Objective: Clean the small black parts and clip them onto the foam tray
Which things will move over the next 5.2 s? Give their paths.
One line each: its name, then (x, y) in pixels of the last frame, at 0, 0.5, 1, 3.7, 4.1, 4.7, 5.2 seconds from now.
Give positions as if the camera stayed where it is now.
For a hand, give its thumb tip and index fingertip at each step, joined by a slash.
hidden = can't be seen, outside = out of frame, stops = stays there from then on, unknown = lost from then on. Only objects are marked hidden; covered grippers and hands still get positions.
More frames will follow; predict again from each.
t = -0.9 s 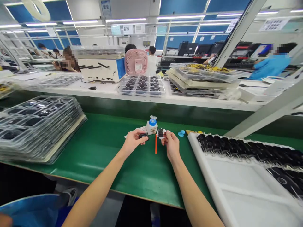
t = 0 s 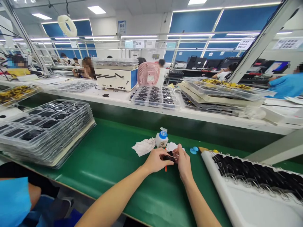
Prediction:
black binder clip: (172, 156) (179, 157) (177, 158) (173, 154) (177, 162) (180, 162) (187, 163)
left hand: (175, 164)/(173, 158) (175, 155)/(172, 152) (178, 159)/(172, 153) (172, 161)/(173, 156) (175, 165)/(177, 160) (178, 160)/(175, 156) (179, 166)/(180, 160)
right hand: (179, 144)/(173, 152) (190, 143)/(185, 154) (186, 145)/(183, 154) (181, 146)/(174, 148) (180, 145)/(179, 155) (185, 150)/(181, 158) (203, 149)/(195, 161)

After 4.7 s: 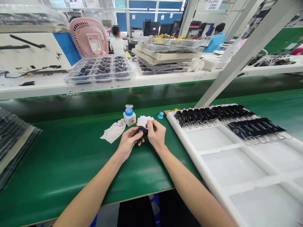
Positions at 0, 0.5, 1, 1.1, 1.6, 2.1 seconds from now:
small black plastic part: (141, 132) (140, 137) (142, 139) (143, 139) (136, 139) (227, 139)
black binder clip: (146, 134) (155, 131) (153, 136) (152, 135) (144, 135) (237, 151)
left hand: (144, 133)/(142, 131) (147, 138)/(147, 132) (150, 140)/(151, 133) (150, 140)/(151, 133) (141, 131)/(136, 122) (133, 124)/(138, 125)
right hand: (148, 121)/(147, 130) (165, 113)/(161, 126) (160, 114)/(157, 128) (160, 114)/(156, 128) (145, 120)/(146, 129) (240, 150)/(237, 148)

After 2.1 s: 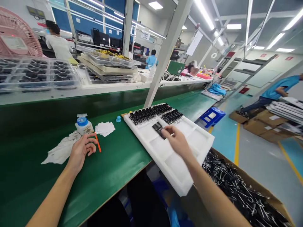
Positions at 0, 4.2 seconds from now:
left hand: (88, 134)/(95, 134) (103, 147)/(102, 152)
right hand: (162, 131)/(162, 131) (140, 130)/(139, 135)

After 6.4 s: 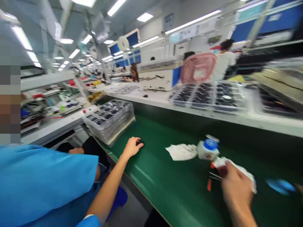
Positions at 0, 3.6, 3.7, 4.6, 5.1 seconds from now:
small black plastic part: (139, 143) (209, 171) (207, 173) (209, 173) (207, 168)
black binder clip: hidden hidden outside (225, 174) (231, 175)
left hand: (141, 144)/(140, 140) (218, 176)/(219, 172) (217, 180)/(220, 174) (217, 181)/(222, 178) (216, 175)/(218, 170)

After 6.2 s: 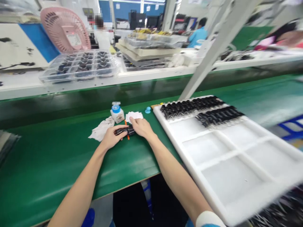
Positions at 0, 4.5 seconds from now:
left hand: (128, 132)/(127, 126) (89, 159)/(84, 153)
right hand: (130, 120)/(130, 125) (127, 183)/(127, 180)

